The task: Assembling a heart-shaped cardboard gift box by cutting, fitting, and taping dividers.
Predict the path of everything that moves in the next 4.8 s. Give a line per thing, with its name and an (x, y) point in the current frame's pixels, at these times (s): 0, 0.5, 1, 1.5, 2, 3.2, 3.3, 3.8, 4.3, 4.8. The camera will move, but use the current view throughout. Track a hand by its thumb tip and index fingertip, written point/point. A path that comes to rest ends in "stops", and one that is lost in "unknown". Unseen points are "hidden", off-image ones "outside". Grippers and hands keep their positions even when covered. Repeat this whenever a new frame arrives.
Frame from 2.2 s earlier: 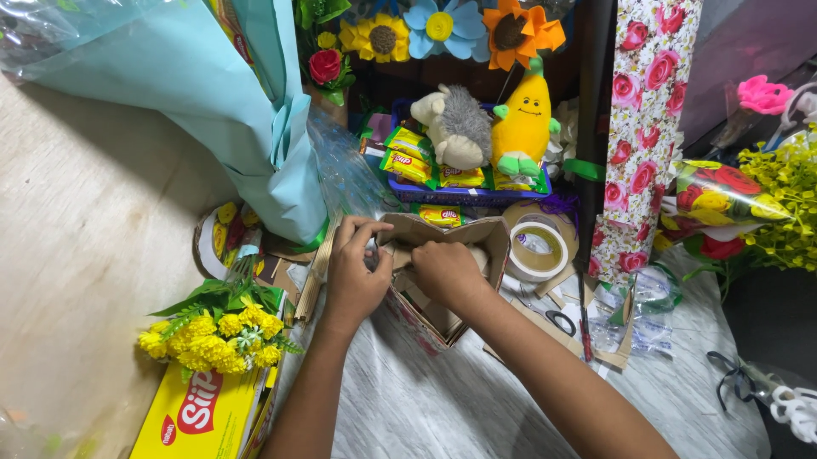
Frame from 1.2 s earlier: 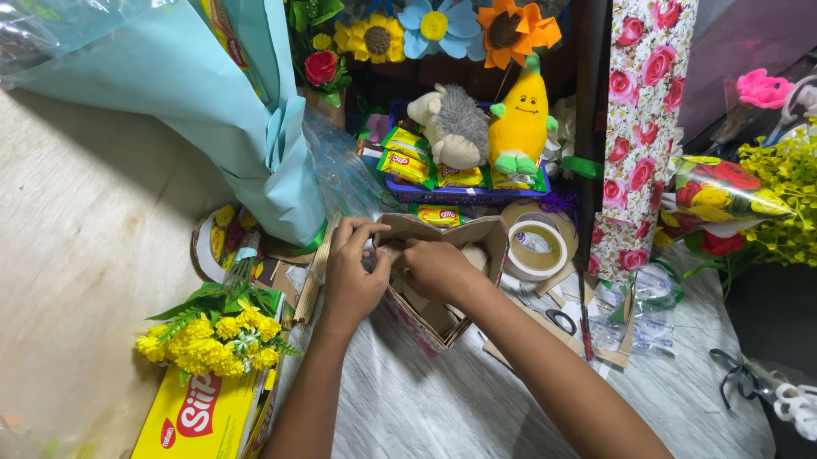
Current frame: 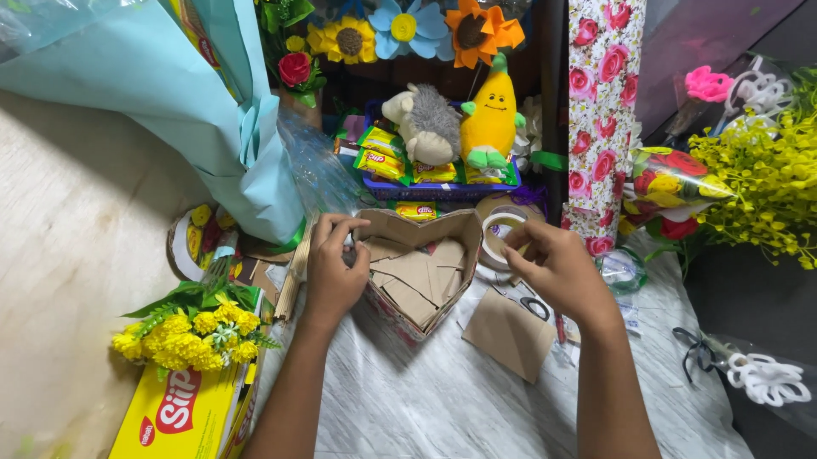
square cardboard piece with red print: (508, 334) (505, 327) (481, 262) (437, 243) (429, 243) (418, 237) stops
long curved cardboard strip: (590, 328) (590, 328) (590, 328) (590, 328) (590, 328) (519, 331) (543, 327) stops
small tapered cardboard piece: hidden hidden hidden hidden hidden hidden hidden (556, 274) (559, 272) (573, 255)
left hand: (358, 247)/(370, 228) (378, 251)/(387, 230) (421, 301)/(415, 221) (406, 261)/(421, 235) (401, 262)/(419, 237) (392, 261)/(411, 249) (392, 261)/(412, 249) (391, 260)/(409, 249) (388, 259)/(408, 247) (406, 262)/(411, 248)
right hand: (502, 260)/(501, 249) (495, 364)/(486, 304) (456, 296)/(475, 232) (597, 268)/(615, 258) (597, 287)/(608, 280) (513, 289)/(525, 271) (531, 277)/(540, 267) (549, 288)/(565, 275) (569, 289)/(570, 280) (576, 272)/(582, 265)

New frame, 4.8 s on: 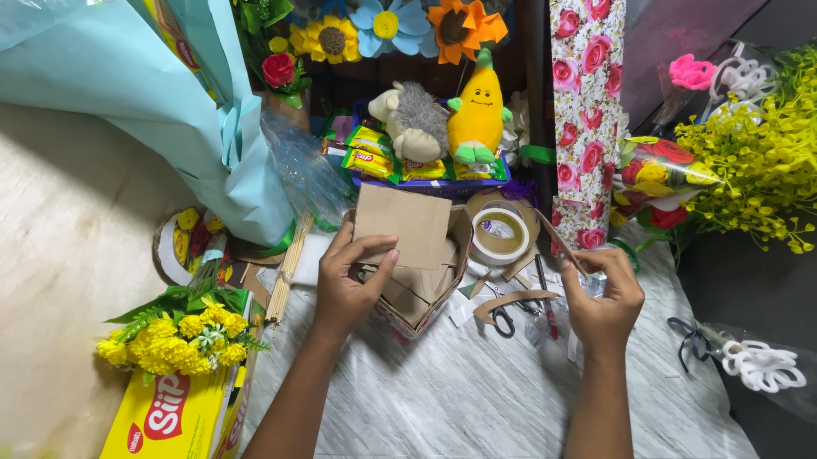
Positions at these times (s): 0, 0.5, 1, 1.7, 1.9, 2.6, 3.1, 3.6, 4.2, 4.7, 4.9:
square cardboard piece with red print: (401, 227) (427, 235) (426, 237) (450, 257) (515, 284) (503, 297) (503, 297) (503, 297) (503, 297) (503, 297) (523, 290)
long curved cardboard strip: (513, 297) (513, 297) (513, 297) (513, 297) (513, 297) (513, 297) (513, 297) (513, 297) (513, 297) (513, 297) (458, 283)
small tapered cardboard piece: (562, 244) (441, 271) (437, 269) (483, 251) (546, 254) (467, 231) (415, 249) (412, 249) (427, 247) stops
left hand: (394, 255)/(398, 240) (419, 280)/(417, 258) (416, 270)/(415, 265) (426, 277)/(429, 245) (381, 250)/(376, 211) (353, 260)/(359, 207) (351, 258)/(359, 212) stops
right hand: (565, 260)/(571, 253) (467, 285)/(464, 282) (450, 280)/(469, 260) (493, 274)/(493, 270) (551, 266)/(551, 266) (480, 246)/(486, 227) (431, 245)/(420, 239) (432, 247)/(427, 249) (429, 237)/(412, 239) (483, 335)/(477, 298) (483, 311)/(477, 303)

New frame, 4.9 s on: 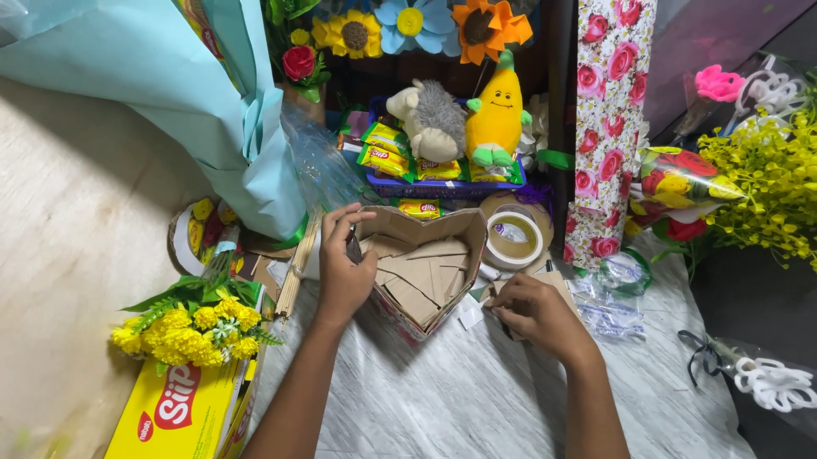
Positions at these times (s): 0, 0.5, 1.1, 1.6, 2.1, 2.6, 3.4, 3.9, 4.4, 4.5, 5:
square cardboard piece with red print: (543, 300) (547, 295) (562, 286) (582, 342) (569, 363) stops
long curved cardboard strip: (498, 297) (545, 285) (579, 258) (581, 279) (612, 234) (422, 211) (427, 231) (429, 232) (425, 228) (421, 228) (416, 228)
left hand: (364, 258)/(374, 218) (365, 259)/(374, 219) (367, 253)/(375, 218) (369, 252)/(376, 218) (372, 246)/(381, 216) (388, 232)/(400, 222) (383, 235)/(397, 232) (393, 240)/(396, 234) (378, 231)/(383, 228) (376, 231)/(381, 230) (386, 232)/(386, 231)
right hand: (494, 317)/(489, 308) (566, 265)/(573, 263) (635, 262)/(638, 267) (634, 260)/(636, 250) (674, 229)/(690, 226) (476, 218)/(479, 213) (463, 234)/(462, 225) (458, 239)/(458, 222) (461, 235)/(461, 223) (459, 229)/(461, 212) (440, 223)/(433, 225)

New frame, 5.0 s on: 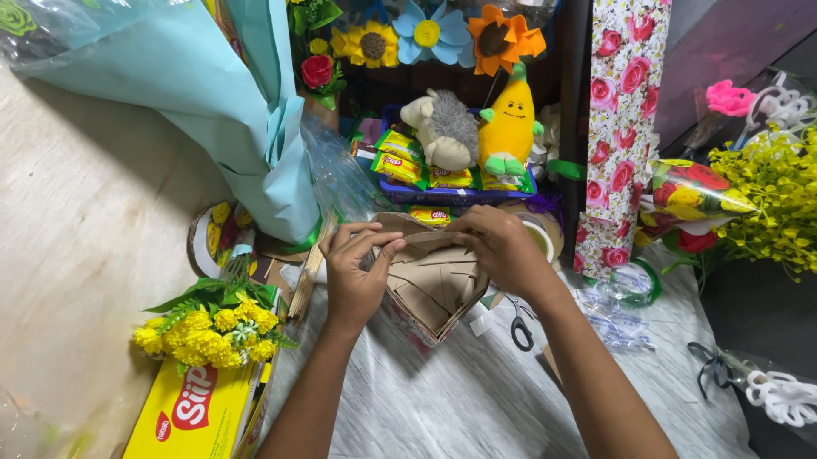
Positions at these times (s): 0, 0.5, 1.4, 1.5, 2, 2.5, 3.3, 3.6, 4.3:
long curved cardboard strip: (431, 237) (424, 222) (425, 248) (422, 245) (426, 237) (429, 236) (439, 238) (457, 262) (458, 266)
black-handled scissors: (522, 320) (522, 320) (529, 322) (527, 321) (524, 321) (532, 315) (556, 324) (598, 293) (541, 298)
left hand: (402, 240)/(401, 239) (427, 264)/(424, 232) (430, 278)/(429, 249) (427, 271)/(428, 246) (412, 256)/(423, 238) (414, 253)/(420, 233) (422, 260)/(424, 231) (444, 279)/(448, 249) (442, 274)/(446, 275)
right hand: (454, 233)/(447, 234) (436, 265)/(442, 238) (531, 342)/(540, 316) (533, 342)/(543, 315) (532, 340)/(539, 321) (540, 334)/(538, 318) (553, 340)/(556, 311) (561, 309)/(594, 274) (505, 288)/(530, 283)

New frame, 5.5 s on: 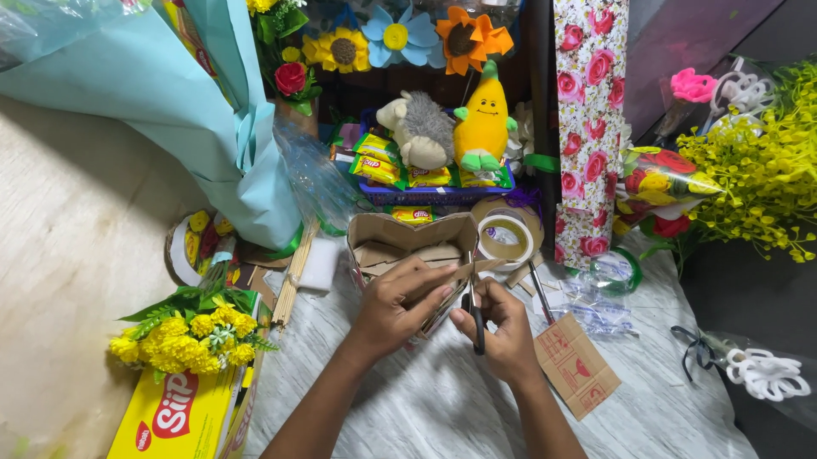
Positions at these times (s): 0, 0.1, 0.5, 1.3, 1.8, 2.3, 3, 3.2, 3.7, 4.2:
long curved cardboard strip: (462, 270) (463, 270) (468, 264) (494, 248) (490, 248) (393, 234) (417, 258) (424, 268) (439, 297) (439, 285)
black-handled scissors: (475, 306) (474, 307) (473, 302) (506, 284) (513, 281) (514, 295) (489, 314) (480, 311) stops
left hand: (447, 290)/(456, 265) (442, 284)/(453, 261) (442, 277)/(457, 257) (475, 254)/(499, 242) (478, 252)/(495, 250) (393, 242)/(405, 206) (413, 260)/(419, 255) (420, 263)/(427, 266) (439, 283)/(445, 294) (434, 287)/(450, 270)
right hand: (453, 310)/(479, 315) (451, 312)/(478, 317) (448, 306)/(479, 316) (484, 277)/(506, 293) (489, 271)/(513, 281) (507, 323)/(525, 308) (506, 299)/(515, 303) (500, 276)/(507, 264) (455, 288)/(450, 275) (463, 286)/(470, 283)

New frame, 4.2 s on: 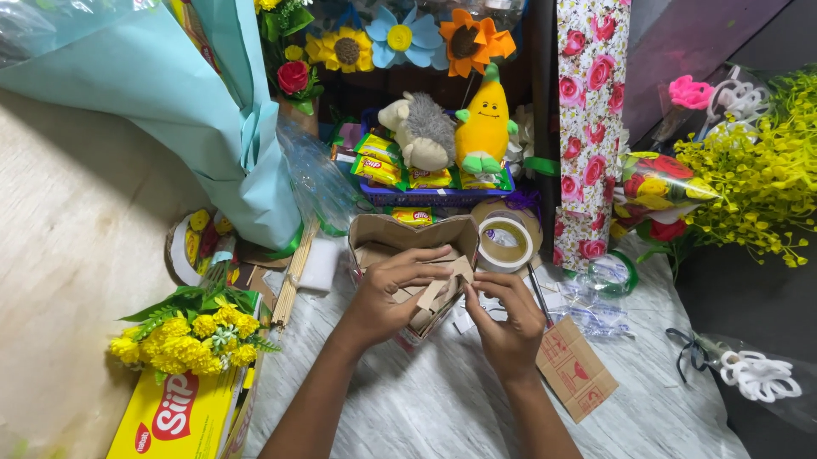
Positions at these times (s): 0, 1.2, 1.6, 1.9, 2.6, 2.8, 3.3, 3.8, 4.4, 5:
long curved cardboard strip: (443, 287) (426, 240) (421, 253) (420, 257) (411, 258) (412, 258) (412, 257) (428, 253) stops
left hand: (438, 289)/(454, 272) (403, 242)/(407, 236) (382, 243)/(394, 228) (382, 249)/(396, 235) (381, 247)/(395, 235) (381, 248)/(393, 235) (380, 247)/(392, 235) (370, 262)/(394, 240) (368, 270)/(396, 245) (365, 266)/(387, 228)
right hand: (466, 287)/(473, 285) (438, 254)/(427, 233) (443, 255)/(441, 249) (446, 253)/(454, 247) (423, 265)/(419, 266) (429, 261)/(429, 263) (436, 260)/(440, 260) (443, 239)/(431, 239) (479, 281)/(492, 257) (491, 260)/(507, 243)

